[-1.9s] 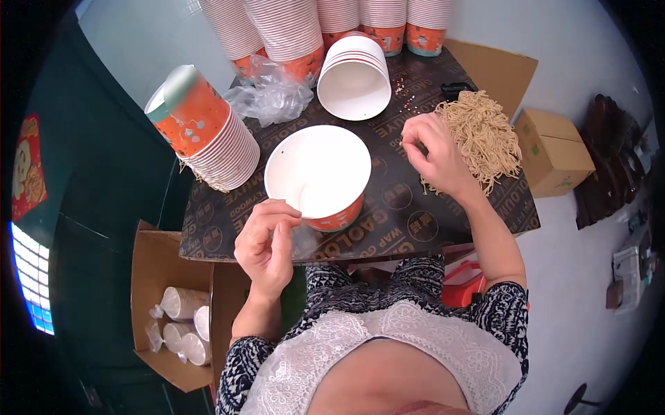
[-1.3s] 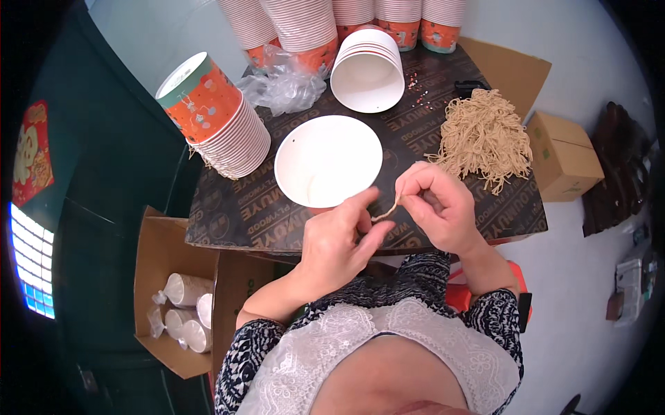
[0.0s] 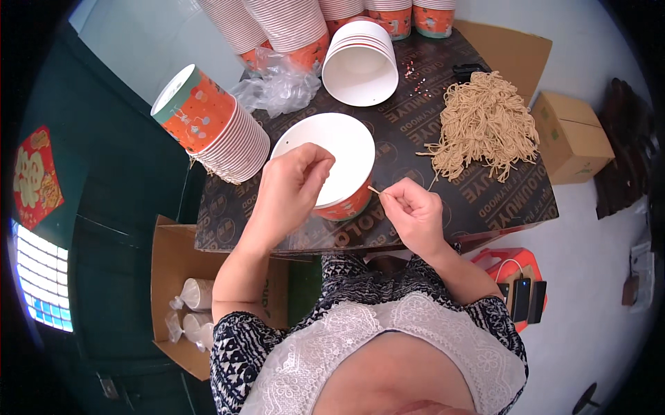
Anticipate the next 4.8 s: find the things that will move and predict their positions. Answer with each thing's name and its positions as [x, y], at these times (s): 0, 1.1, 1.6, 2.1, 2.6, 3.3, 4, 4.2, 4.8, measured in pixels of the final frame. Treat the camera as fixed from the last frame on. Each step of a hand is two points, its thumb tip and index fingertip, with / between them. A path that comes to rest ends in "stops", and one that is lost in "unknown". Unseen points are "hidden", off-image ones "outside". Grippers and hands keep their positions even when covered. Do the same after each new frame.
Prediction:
piece of tan twine: [405, 195] [401, 191] [400, 190] [399, 190] [397, 190] [382, 185] [378, 162] [369, 167] [368, 168]
left hand: [324, 164]/[326, 165] [349, 184]/[358, 169] [349, 184]/[358, 172] [350, 186]/[359, 173] [355, 185]/[360, 181] [343, 167]/[342, 174] [365, 173]/[366, 171] [372, 176]/[370, 175] [366, 175]/[362, 176]
right hand: [382, 196]/[385, 204] [372, 193]/[373, 191] [371, 191]/[374, 189] [370, 191]/[373, 189] [368, 189]/[371, 186] [380, 187]/[384, 172] [386, 161]/[377, 150] [374, 160]/[367, 159] [375, 177]/[374, 169]

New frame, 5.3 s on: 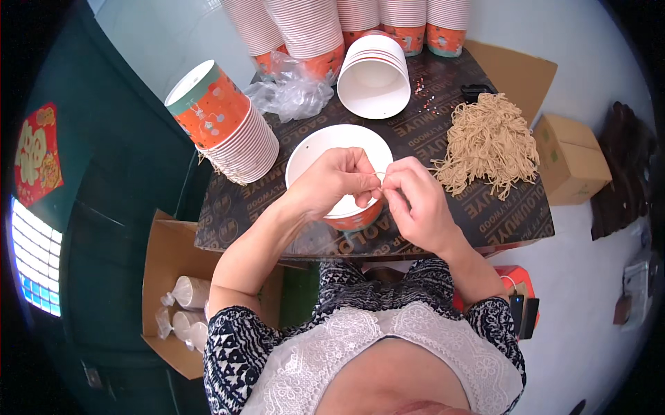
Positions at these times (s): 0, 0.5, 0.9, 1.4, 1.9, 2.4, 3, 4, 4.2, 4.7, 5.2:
piece of tan twine: [382, 178] [379, 173] [379, 175] [379, 176] [379, 175] [377, 177] [379, 183] [384, 178] [380, 184] [379, 191] [376, 195]
left hand: [378, 183]/[371, 182] [375, 194]/[371, 188] [366, 187]/[366, 177] [367, 183]/[367, 179] [372, 188]/[368, 179] [367, 185]/[362, 181] [363, 177]/[358, 177] [370, 172]/[368, 174] [372, 175]/[369, 175] [368, 185]/[374, 178] [355, 181]/[362, 164]
right hand: [386, 193]/[390, 187] [390, 178]/[379, 162] [387, 177]/[377, 162] [385, 180]/[376, 177] [382, 181]/[372, 176] [382, 187]/[382, 184] [388, 199]/[390, 195] [392, 198]/[392, 194] [391, 199]/[391, 195] [384, 198]/[383, 195] [381, 195]/[377, 194]

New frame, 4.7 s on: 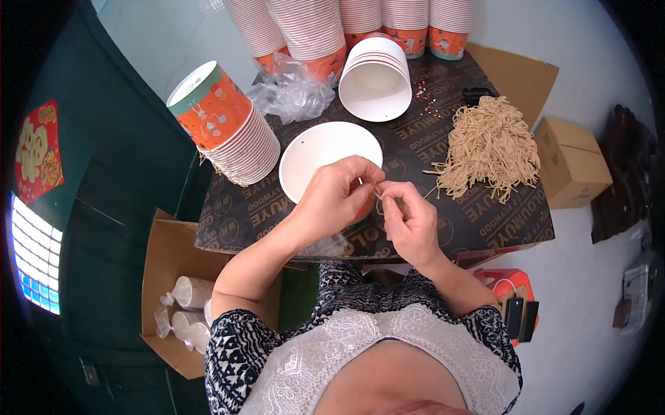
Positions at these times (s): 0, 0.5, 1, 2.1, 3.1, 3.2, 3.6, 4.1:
piece of tan twine: [379, 194] [376, 198] [377, 189] [370, 187] [376, 191] [381, 193] [382, 194] [412, 195]
left hand: [368, 188]/[375, 181] [355, 184]/[362, 166] [359, 189]/[359, 187] [358, 187]/[359, 183] [356, 189]/[354, 188] [355, 189]/[352, 189] [347, 186]/[349, 188] [281, 176]/[294, 169]
right hand: [384, 201]/[384, 197] [381, 198]/[378, 197] [376, 193]/[379, 190] [370, 191]/[373, 185] [384, 190]/[382, 185] [389, 196]/[388, 189] [393, 195]/[390, 194] [413, 206]/[416, 206]

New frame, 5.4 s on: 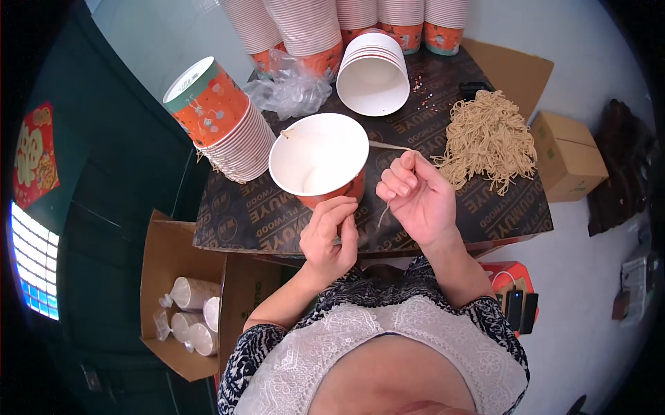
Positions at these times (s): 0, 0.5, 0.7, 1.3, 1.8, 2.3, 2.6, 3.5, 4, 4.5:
piece of tan twine: [390, 146] [372, 153] [363, 154] [356, 160] stops
left hand: [348, 213]/[353, 202] [377, 224]/[379, 227] [376, 226]/[375, 225] [344, 190]/[341, 178] [332, 212]/[331, 205] [328, 202]/[324, 196] [326, 200]/[322, 195] [345, 189]/[351, 183] [347, 192]/[350, 190] [343, 190]/[343, 189]
right hand: [418, 155]/[413, 166] [414, 164]/[408, 154] [389, 205]/[378, 189] [405, 160]/[405, 158] [386, 192]/[389, 185] [375, 201]/[379, 199] [372, 201]/[377, 198] [365, 197]/[369, 192] stops

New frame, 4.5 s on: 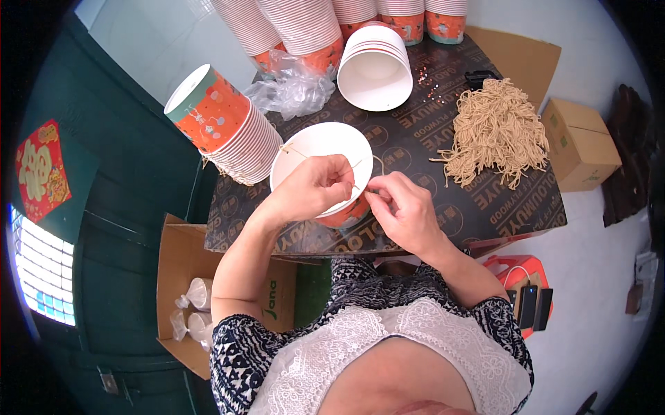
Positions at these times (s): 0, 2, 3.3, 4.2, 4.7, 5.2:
piece of tan twine: [362, 162] [383, 161] [372, 176] [370, 183] [374, 182] [325, 165]
left hand: [347, 191]/[348, 190] [372, 190]/[369, 193] [377, 182]/[371, 196] [371, 195]/[369, 201] [370, 196]/[367, 192] [370, 191]/[360, 187]
right hand: [371, 197]/[372, 189] [402, 186]/[399, 178] [382, 183]/[384, 176] [379, 196]/[385, 193] [386, 190]/[386, 187] [380, 186]/[376, 185]

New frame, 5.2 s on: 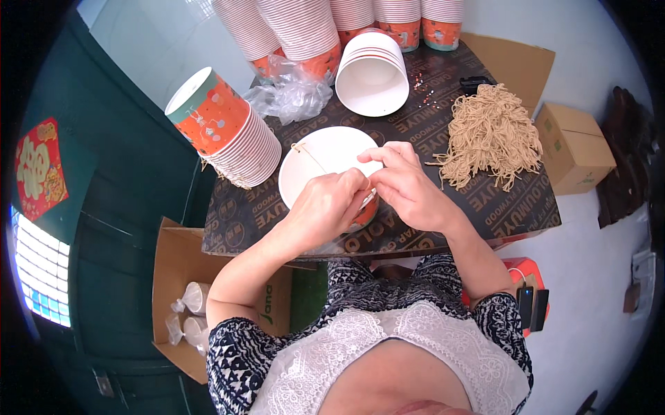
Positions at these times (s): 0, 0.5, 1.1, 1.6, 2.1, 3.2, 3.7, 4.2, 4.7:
piece of tan twine: [322, 168] [318, 166] [320, 164] [319, 163] [321, 163] [373, 196] [370, 205] [362, 194] [362, 198]
left hand: [367, 194]/[357, 189] [365, 194]/[356, 191] [356, 193]/[353, 194] [361, 193]/[353, 192] [361, 194]/[354, 192] [362, 191]/[361, 194] [366, 196]/[368, 202] [354, 192]/[352, 189] [354, 194]/[349, 192]
right hand: [376, 188]/[372, 188] [377, 183]/[371, 184] [372, 182]/[365, 189] [368, 183]/[366, 183] [368, 191]/[370, 188] [387, 199]/[387, 192] [381, 212]/[384, 209] [375, 205]/[378, 198] [372, 203]/[375, 199]

